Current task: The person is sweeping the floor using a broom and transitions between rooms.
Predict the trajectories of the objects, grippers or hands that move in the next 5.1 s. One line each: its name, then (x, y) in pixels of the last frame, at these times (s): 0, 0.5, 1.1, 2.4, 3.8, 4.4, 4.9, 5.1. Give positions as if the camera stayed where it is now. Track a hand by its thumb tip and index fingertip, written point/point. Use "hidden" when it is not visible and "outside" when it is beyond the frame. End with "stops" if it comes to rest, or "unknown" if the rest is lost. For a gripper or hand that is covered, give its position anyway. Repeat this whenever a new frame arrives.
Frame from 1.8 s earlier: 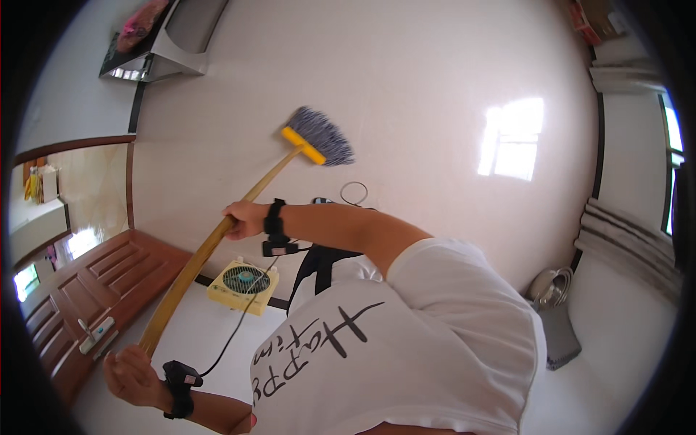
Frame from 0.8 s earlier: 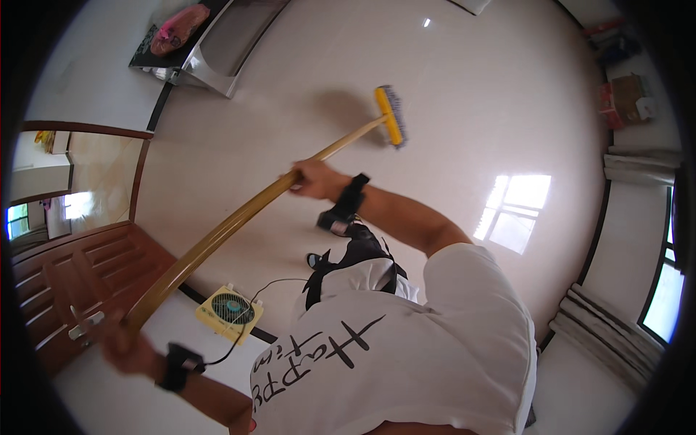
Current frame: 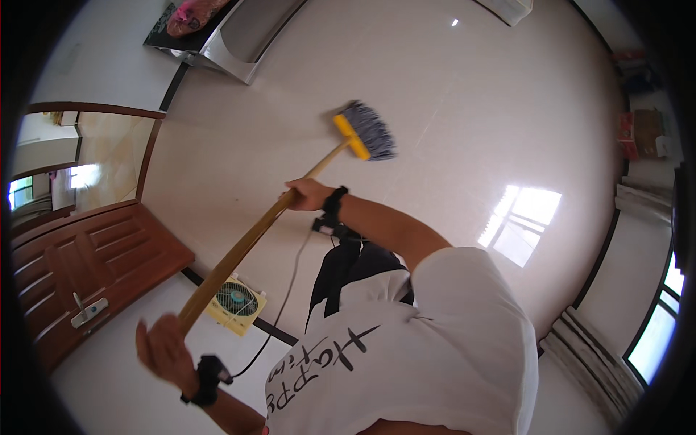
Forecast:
wooden-handled mop with yellow head and gray strings: (291, 195) (234, 206) (493, 76) (478, 67) (489, 91) (485, 105) (550, 49) (559, 47)
right hand: (285, 182)/(285, 187) (205, 210)/(208, 215) (468, 75)/(465, 77) (445, 74)/(443, 74) (445, 103)/(442, 109) (440, 130)/(439, 134) (535, 49)/(534, 51) (547, 48)/(544, 49)

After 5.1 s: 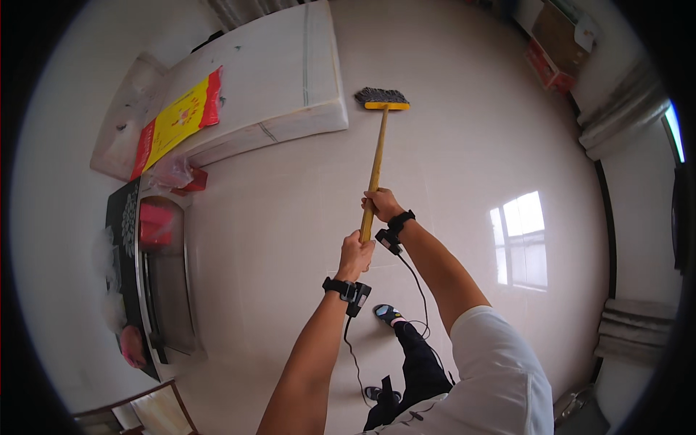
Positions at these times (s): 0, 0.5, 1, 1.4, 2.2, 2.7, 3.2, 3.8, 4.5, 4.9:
wooden-handled mop with yellow head and gray strings: (375, 174) (388, 252) (365, 227) (355, 74) (367, 98) (395, 225) (401, 108) (373, 59) (421, 128) (477, 228)
left hand: (373, 239)/(369, 242) (316, 368)/(314, 355) (289, 364)/(281, 344) (338, 140)/(331, 131) (367, 153)/(361, 150) (386, 399)/(367, 381) (418, 237)/(396, 221) (390, 77)/(381, 76) (515, 212)/(490, 211) (562, 394)/(554, 400)
right hand: (366, 189)/(366, 190) (372, 255)/(370, 258) (345, 240)/(346, 240) (347, 92)/(349, 94) (361, 126)/(370, 120) (376, 258)/(376, 257) (389, 135)/(391, 137) (368, 75)/(372, 79) (415, 168)/(417, 167) (458, 255)/(460, 255)

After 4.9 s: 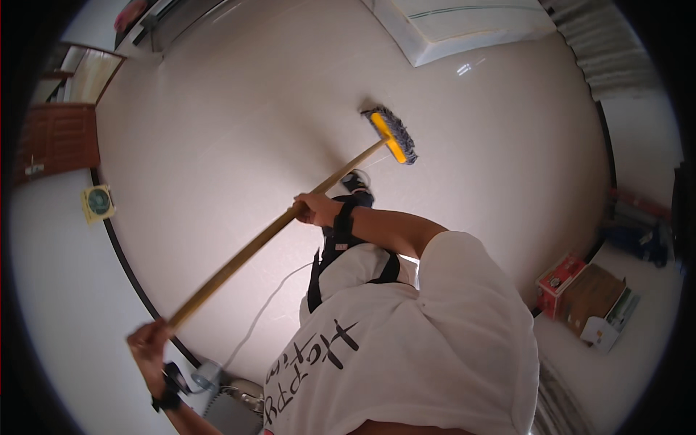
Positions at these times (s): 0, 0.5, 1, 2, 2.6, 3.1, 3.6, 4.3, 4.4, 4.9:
wooden-handled mop with yellow head and gray strings: (315, 194) (344, 161) (189, 134) (144, 116) (100, 102) (77, 113) (125, 69) (77, 91) (64, 103) (74, 107)
left hand: (169, 324)/(164, 316) (206, 174)/(218, 163) (65, 193)/(72, 184) (72, 169)/(79, 161) (49, 150)/(52, 144) (28, 216)/(27, 207) (74, 117)/(77, 110) unknown
right hand: (299, 193)/(301, 195) (369, 156)/(366, 158) (216, 148)/(219, 148) (188, 99)/(188, 101) (126, 106)/(126, 107) (87, 122)/(87, 124) (161, 60)/(162, 61) (99, 98)/(100, 99) (84, 109)/(85, 110) (101, 97)/(102, 98)

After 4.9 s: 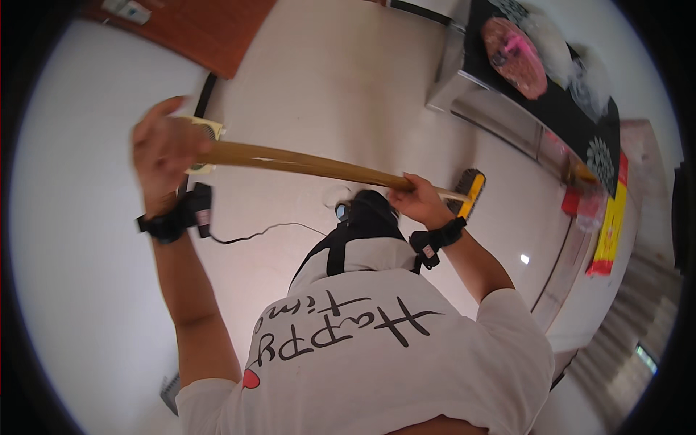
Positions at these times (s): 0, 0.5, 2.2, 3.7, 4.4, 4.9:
wooden-handled mop with yellow head and gray strings: (391, 182) (406, 175) (370, 267) (333, 120) (278, 25) (268, 1)
left hand: (157, 130)/(184, 98) (359, 86)/(374, 89) (342, 199)/(351, 193) (242, 20)/(256, 16) (159, 3)/outside outside
right hand: (405, 172)/(403, 176) (415, 188)/(408, 191) (376, 246)/(371, 246) (345, 123)/(341, 123) (273, 24)/(269, 24) outside

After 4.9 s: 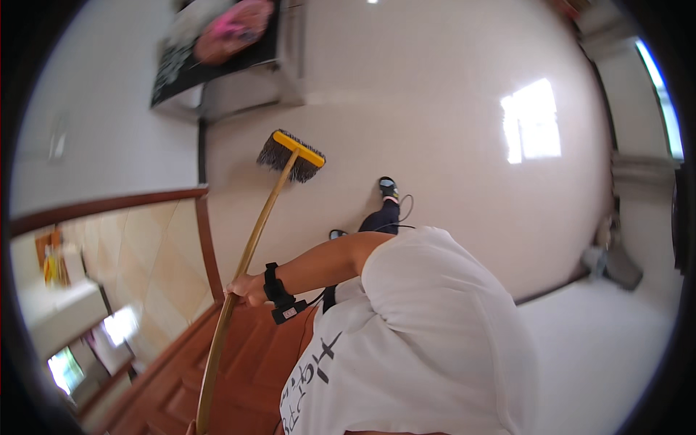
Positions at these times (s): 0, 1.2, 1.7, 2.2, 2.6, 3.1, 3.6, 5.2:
wooden-handled mop with yellow head and gray strings: (246, 260) (334, 214) (208, 266) (344, 209) (342, 202) (231, 256) (359, 153) (386, 241)
left hand: (204, 429)/(194, 418) (199, 285)/(203, 272) (114, 357)/(112, 348) (223, 277)/(227, 271) (253, 264)/(255, 257) (145, 356)/(147, 350) (230, 247)/(230, 248) (213, 273)/(216, 262)
right hand: (225, 285)/(227, 288) (316, 205)/(317, 210) (189, 265)/(189, 269) (316, 202)/(317, 200) (307, 203)/(307, 209) (214, 259)/(214, 260) (332, 156)/(332, 156) (364, 226)/(366, 224)

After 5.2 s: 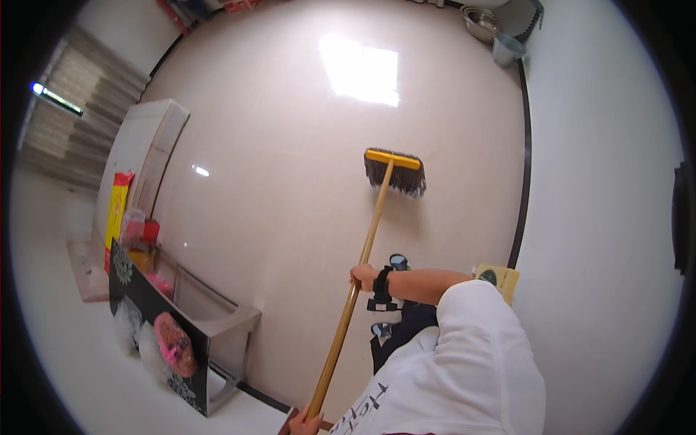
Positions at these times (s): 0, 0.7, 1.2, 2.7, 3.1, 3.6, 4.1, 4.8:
wooden-handled mop with yellow head and gray strings: (364, 257) (377, 186) (383, 282) (366, 327) (375, 308) (392, 263) (409, 178) (405, 230)
left hand: (321, 413)/(317, 407) (364, 263)/(363, 268) outside outside outside (340, 391)/(342, 391) (392, 264)/(388, 260) (348, 367)/(345, 357)
right hand: (351, 272)/(351, 270) (364, 209)/(367, 209) (359, 313)/(358, 313) (341, 343)/(343, 344) (351, 336)/(354, 333) (364, 302)/(371, 297) (396, 193)/(406, 192) (386, 260)/(397, 253)

